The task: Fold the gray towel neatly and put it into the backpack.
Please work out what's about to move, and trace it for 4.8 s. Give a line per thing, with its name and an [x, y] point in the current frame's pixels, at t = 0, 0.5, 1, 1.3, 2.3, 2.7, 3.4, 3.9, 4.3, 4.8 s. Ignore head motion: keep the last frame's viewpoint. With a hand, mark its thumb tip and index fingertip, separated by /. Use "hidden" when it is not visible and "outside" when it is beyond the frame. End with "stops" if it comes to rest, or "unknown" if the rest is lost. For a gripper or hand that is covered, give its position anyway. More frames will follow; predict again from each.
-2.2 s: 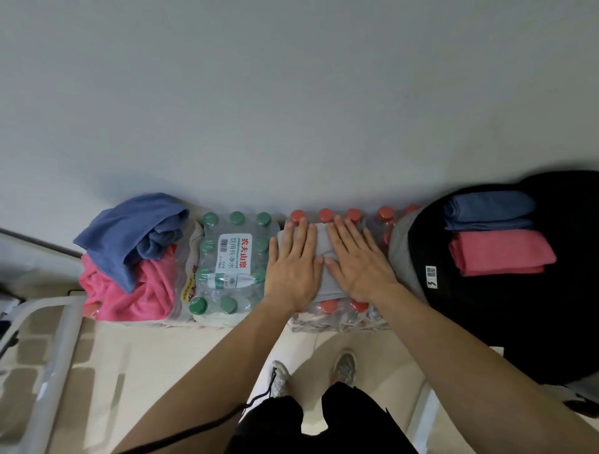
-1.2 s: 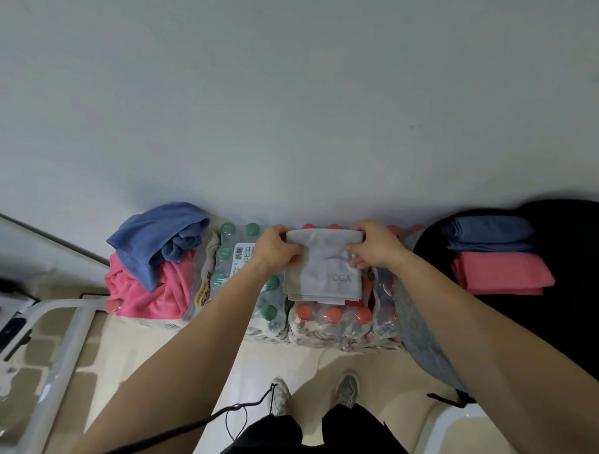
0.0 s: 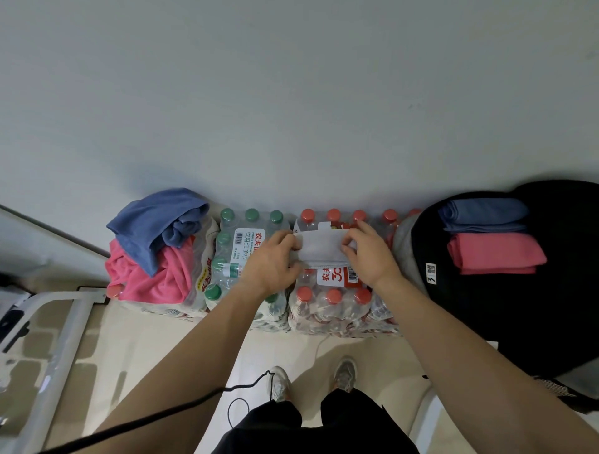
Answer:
gray towel: [322, 248] [327, 248] [323, 248] [323, 248] [502, 298] [504, 298] [513, 292] [514, 284] [497, 295] [509, 290]
left hand: [297, 261]/[293, 249] [319, 239]/[316, 232] [316, 236]/[314, 227] [317, 238]/[313, 224] [480, 292]/[466, 268] [477, 301]/[468, 277] [453, 274]/[428, 264] [441, 278]/[430, 259] [456, 250]/[443, 247] [475, 240]/[479, 213]
right hand: [344, 249]/[345, 251] [337, 231]/[339, 228] [330, 241]/[331, 222] [329, 242]/[329, 224] [512, 296]/[535, 279] [514, 306]/[526, 286] [472, 290]/[518, 275] [477, 286]/[519, 264] [484, 264]/[506, 237] [475, 265]/[501, 241]

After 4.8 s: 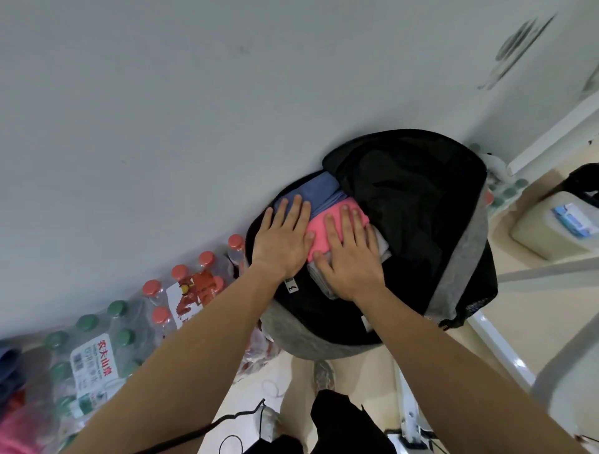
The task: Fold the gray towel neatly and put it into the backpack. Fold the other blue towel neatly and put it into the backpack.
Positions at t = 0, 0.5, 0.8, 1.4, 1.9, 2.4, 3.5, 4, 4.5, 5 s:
blue towel: [9, 372] [9, 372] [9, 372] [9, 372] [9, 372] [7, 357] [30, 342] outside [79, 223] [167, 256]
left hand: [309, 231]/[303, 202] [312, 228]/[306, 200] [312, 227]/[306, 199] [310, 230]/[303, 202] [208, 263]/[200, 236] outside outside outside outside outside
right hand: [320, 253]/[332, 218] [319, 233]/[320, 200] [322, 234]/[332, 205] [317, 230]/[320, 197] [239, 250]/[244, 216] [17, 396]/[22, 365] outside outside [90, 198]/[75, 195] outside

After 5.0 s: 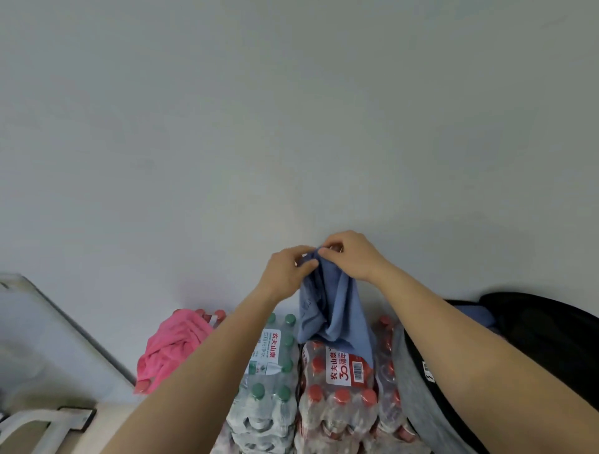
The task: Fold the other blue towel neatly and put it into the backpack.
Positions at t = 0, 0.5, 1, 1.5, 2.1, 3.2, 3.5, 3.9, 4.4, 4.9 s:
blue towel: [331, 304] [302, 283] [299, 286] [306, 293] [307, 320] [279, 323] [292, 332] [272, 338] [254, 343] [266, 325]
left hand: [315, 262]/[318, 252] [285, 234]/[288, 235] [254, 230]/[259, 232] [244, 248]/[247, 251] [283, 296]/[282, 299] [292, 331]/[293, 325] [265, 332]/[269, 330] [242, 341]/[247, 341] [180, 310]/[186, 305] [187, 285]/[192, 281]
right hand: [320, 250]/[319, 256] [341, 274]/[337, 272] [336, 279]/[347, 283] [374, 278]/[375, 281] [341, 314]/[326, 314] [291, 323]/[294, 325] [298, 349]/[310, 363] [264, 339]/[262, 338] [261, 319]/[267, 315] [325, 302]/[317, 297]

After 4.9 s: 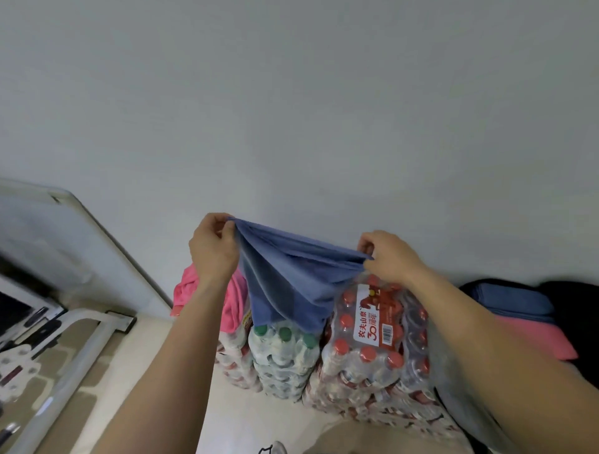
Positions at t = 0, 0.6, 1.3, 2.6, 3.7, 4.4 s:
blue towel: [295, 273] [312, 269] [300, 269] [335, 281] [323, 299] [326, 304]
left hand: [227, 224]/[233, 220] [252, 220]/[255, 219] [229, 213]/[232, 212] [274, 221]/[276, 221] [296, 277]/[299, 268] [291, 288]/[276, 280]
right hand: [369, 263]/[361, 256] [369, 251]/[374, 242] [382, 269]/[375, 270] [401, 238]/[401, 237] [339, 298]/[341, 278] [337, 316]/[339, 282]

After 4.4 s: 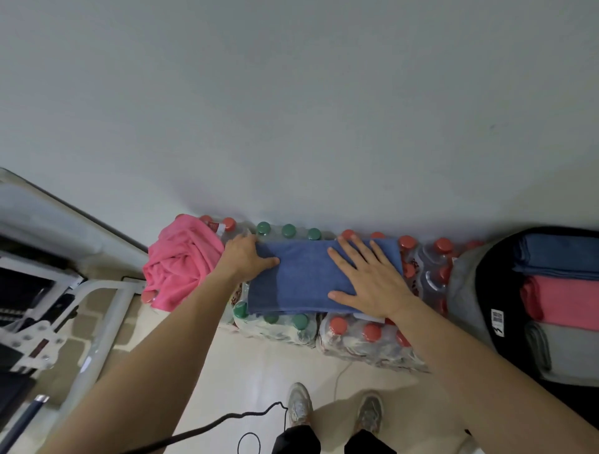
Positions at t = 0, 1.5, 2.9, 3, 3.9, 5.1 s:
blue towel: [318, 276] [359, 277] [365, 303] [365, 305] [367, 304] [518, 345]
left hand: [275, 259]/[258, 251] [344, 265]/[323, 251] [330, 316]/[334, 301] [332, 322]/[334, 307] [362, 288]/[356, 270] [512, 342]/[486, 307]
right hand: [331, 291]/[334, 247] [368, 283]/[373, 249] [393, 300]/[389, 294] [393, 307]/[390, 301] [374, 287]/[370, 272] [546, 353]/[570, 320]

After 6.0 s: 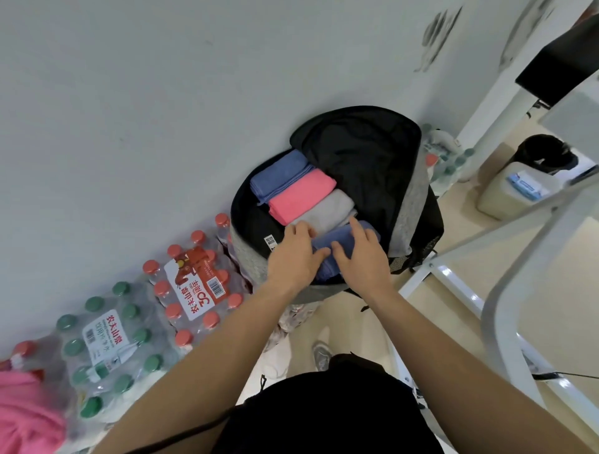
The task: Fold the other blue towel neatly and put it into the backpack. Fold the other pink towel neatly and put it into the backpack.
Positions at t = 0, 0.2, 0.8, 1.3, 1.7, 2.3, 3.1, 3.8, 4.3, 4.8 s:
blue towel: [341, 246] [342, 247] [349, 247] [350, 247] [339, 255] [339, 254] [314, 279] stops
pink towel: [28, 414] [28, 414] [28, 414] [28, 414] [28, 414] [28, 414] [28, 414] [42, 401] [18, 393] outside
left hand: [327, 251]/[312, 238] [314, 268]/[299, 262] [302, 282]/[299, 284] [305, 276]/[300, 277] [309, 227]/[299, 200] [308, 227]/[299, 197] [92, 291]/[66, 274] outside outside outside
right hand: [334, 242]/[351, 218] [320, 250]/[339, 230] [302, 251]/[342, 226] [318, 235]/[334, 210] [328, 238]/[326, 211] [313, 246]/[316, 209] [124, 276]/[113, 242] outside outside outside

